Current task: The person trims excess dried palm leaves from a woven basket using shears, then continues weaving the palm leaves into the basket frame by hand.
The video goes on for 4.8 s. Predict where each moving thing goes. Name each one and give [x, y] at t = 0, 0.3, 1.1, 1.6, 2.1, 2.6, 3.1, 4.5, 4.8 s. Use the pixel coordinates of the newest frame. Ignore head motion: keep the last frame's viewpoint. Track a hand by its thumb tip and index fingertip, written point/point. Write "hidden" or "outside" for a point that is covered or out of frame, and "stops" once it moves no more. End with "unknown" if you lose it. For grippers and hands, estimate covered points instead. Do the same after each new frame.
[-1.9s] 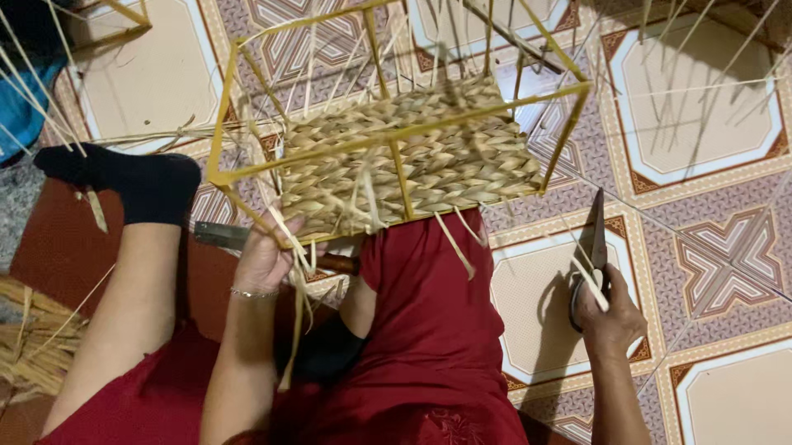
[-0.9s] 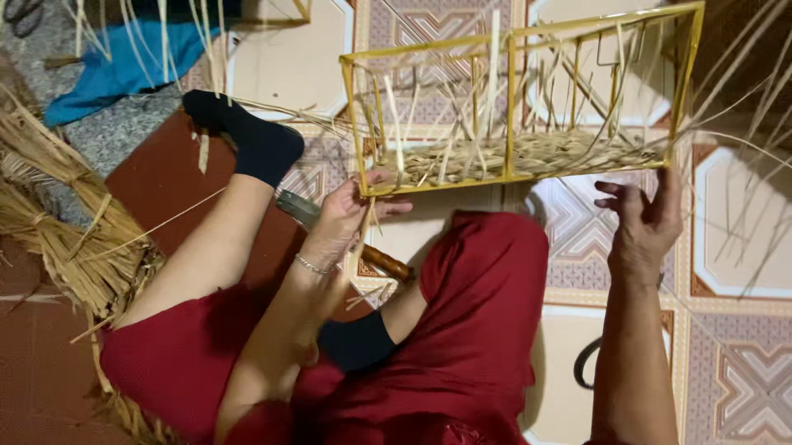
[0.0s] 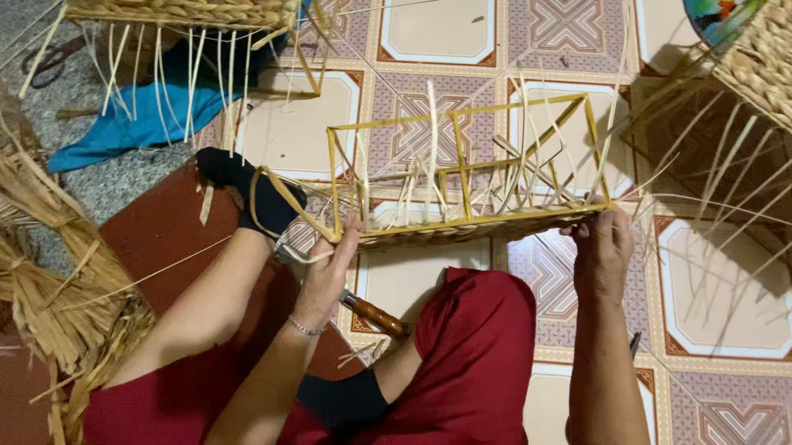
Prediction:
yellow wire basket frame with woven base: [470, 183] [492, 118] [478, 232] [486, 253] [491, 276] [487, 269] [491, 271] [487, 209] [486, 211]
left hand: [351, 229]/[366, 225] [332, 180]/[357, 175] [358, 285]/[365, 291] [342, 337]/[356, 298] [405, 254]/[406, 260] [399, 231]/[398, 232] [405, 234]/[408, 218] [461, 234]/[423, 202] [459, 180]/[458, 171]
right hand: [610, 205]/[593, 202] [677, 179]/[643, 171] [615, 274]/[593, 269] [635, 293]/[608, 284] [626, 305]/[602, 301] [631, 303]/[600, 292] [643, 311]/[611, 301] [628, 237]/[610, 234] [627, 237]/[607, 232]

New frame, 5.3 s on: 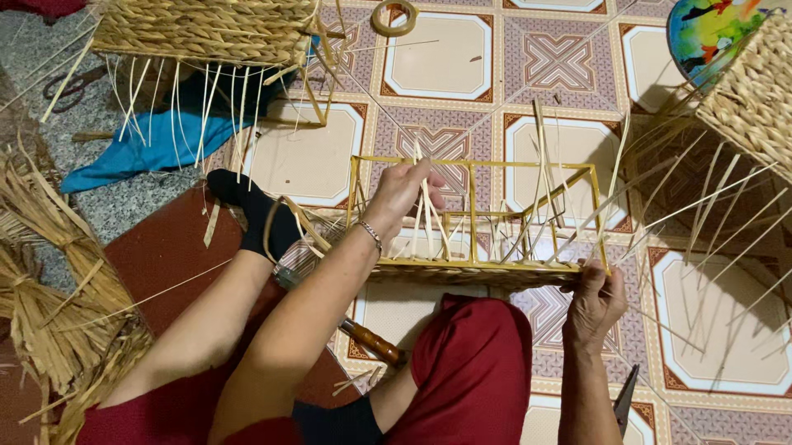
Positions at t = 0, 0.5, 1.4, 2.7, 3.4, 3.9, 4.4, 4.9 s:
yellow wire basket frame with woven base: [478, 230] [477, 230] [477, 233] [474, 231] [467, 232] [464, 229] [459, 217] [436, 173]
left hand: [431, 161]/[439, 182] [426, 197]/[432, 168] [444, 170]/[440, 160] [448, 285]/[454, 255] [464, 276]/[451, 229] [344, 310]/[327, 297] [356, 248]/[342, 267] [361, 191]/[352, 187]
right hand: [600, 268]/[585, 270] [601, 271]/[587, 267] [599, 274]/[584, 270] [597, 269]/[581, 270] [592, 274]/[576, 269] [562, 285]/[587, 274] [555, 246]/[543, 250] [551, 176]/[564, 152]

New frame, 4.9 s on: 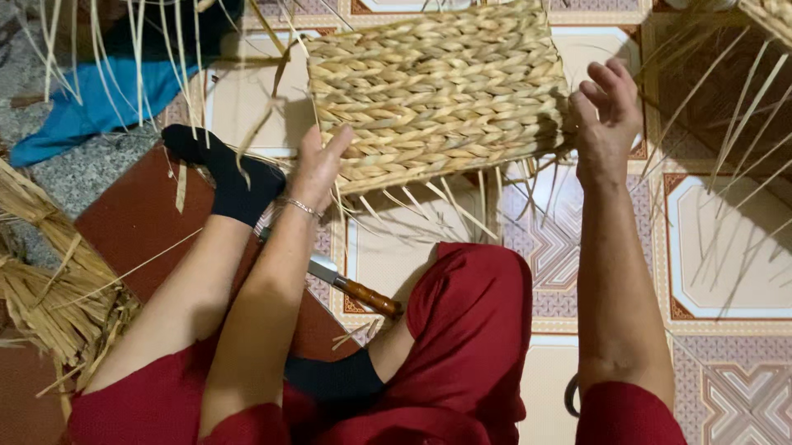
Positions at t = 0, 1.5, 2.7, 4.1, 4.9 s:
yellow wire basket frame with woven base: [436, 99] [426, 122] [437, 145] [439, 142] [444, 143]
left hand: [349, 129]/[340, 124] [421, 187]/[414, 155] [383, 224]/[386, 225] [357, 239]/[360, 236] [359, 232]/[352, 231]
right hand: [574, 91]/[592, 58] [425, 200]/[436, 204] [438, 212]/[439, 216] [399, 233]/[399, 226] [381, 241]/[383, 237]

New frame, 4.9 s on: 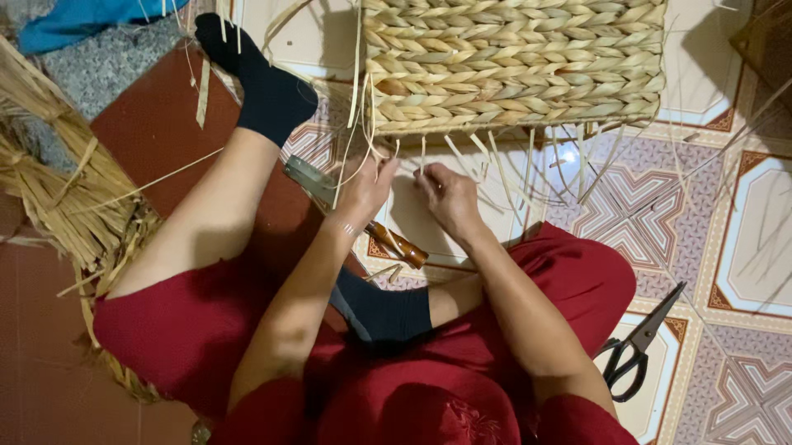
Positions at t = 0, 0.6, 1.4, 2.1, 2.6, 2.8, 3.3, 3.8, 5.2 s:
yellow wire basket frame with woven base: [514, 62] [519, 68] [512, 73] [495, 66] [497, 67] [499, 69] [498, 73] [491, 64] [498, 55]
left hand: [396, 162]/[388, 159] [465, 152]/[460, 104] [472, 143]/[477, 91] [483, 131]/[489, 77] [484, 135]/[487, 83] [484, 136]/[485, 85] [482, 135]/[484, 84] [530, 139]/[537, 79] [536, 132]/[550, 82]
right hand: [420, 174]/[423, 170] [435, 185]/[439, 181] [501, 182]/[503, 166] [478, 184]/[486, 167] [520, 167]/[524, 169] [518, 167]/[516, 169] [513, 164]/[511, 176] [502, 157]/[505, 158] [545, 169]/[549, 174]

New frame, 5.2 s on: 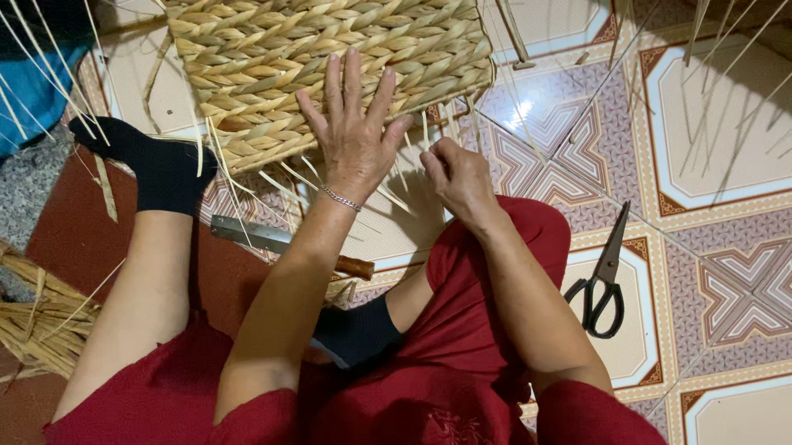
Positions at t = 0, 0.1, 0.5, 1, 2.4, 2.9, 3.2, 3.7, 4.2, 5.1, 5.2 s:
yellow wire basket frame with woven base: [332, 68] [329, 70] [328, 69] [328, 70] [328, 68] [319, 68] [322, 73] [325, 67] [331, 45] [336, 41] [326, 20]
left hand: [406, 123]/[393, 74] [406, 121]/[392, 76] [423, 131]/[388, 79] [424, 127]/[389, 71] [439, 125]/[390, 76] [440, 120]/[418, 67] [442, 121]/[418, 69] [448, 124]/[422, 66] [445, 129]/[419, 72] [220, 87]/[224, 85] [192, 62]/[197, 56]
right hand: [426, 156]/[434, 159] [429, 156]/[438, 164] [417, 163]/[426, 166] [446, 141]/[447, 150] [435, 149]/[446, 157] [485, 128]/[479, 118] [464, 146]/[462, 138] [458, 136]/[461, 129] [452, 132]/[458, 120] [453, 13]/outside outside

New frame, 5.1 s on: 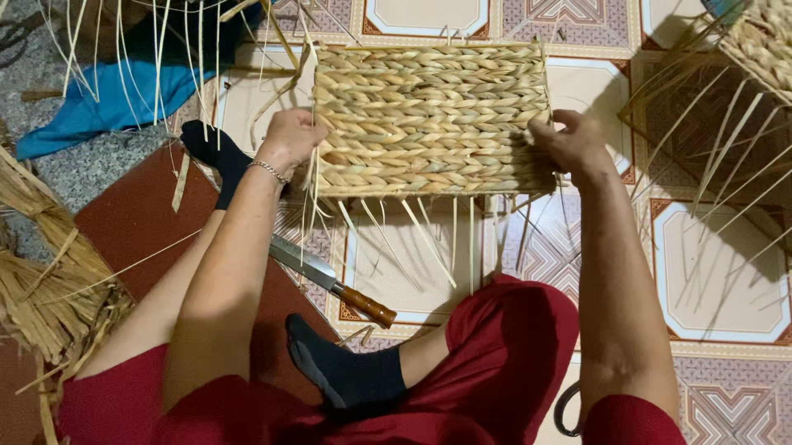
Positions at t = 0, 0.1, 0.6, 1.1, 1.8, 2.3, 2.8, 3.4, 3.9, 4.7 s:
yellow wire basket frame with woven base: [431, 120] [433, 104] [482, 49] [492, 171] [494, 171] [486, 170] [490, 173] [487, 171] [486, 175] [502, 175]
left hand: [324, 129]/[324, 129] [317, 107]/[320, 103] [303, 110]/[296, 75] [371, 249]/[375, 254] [367, 265]/[367, 260] [306, 240]/[317, 238] [173, 203]/[134, 198] [210, 213]/[190, 174] [275, 226]/[309, 230] [391, 248]/[400, 241]
right hand: [530, 122]/[552, 115] [551, 103]/[569, 100] [676, 98]/[619, 53] [609, 206]/[597, 196] [419, 269]/[409, 247] [426, 259]/[413, 242] [419, 267]/[408, 254] [392, 264]/[383, 246] [395, 260]/[384, 226] [424, 247]/[413, 232]

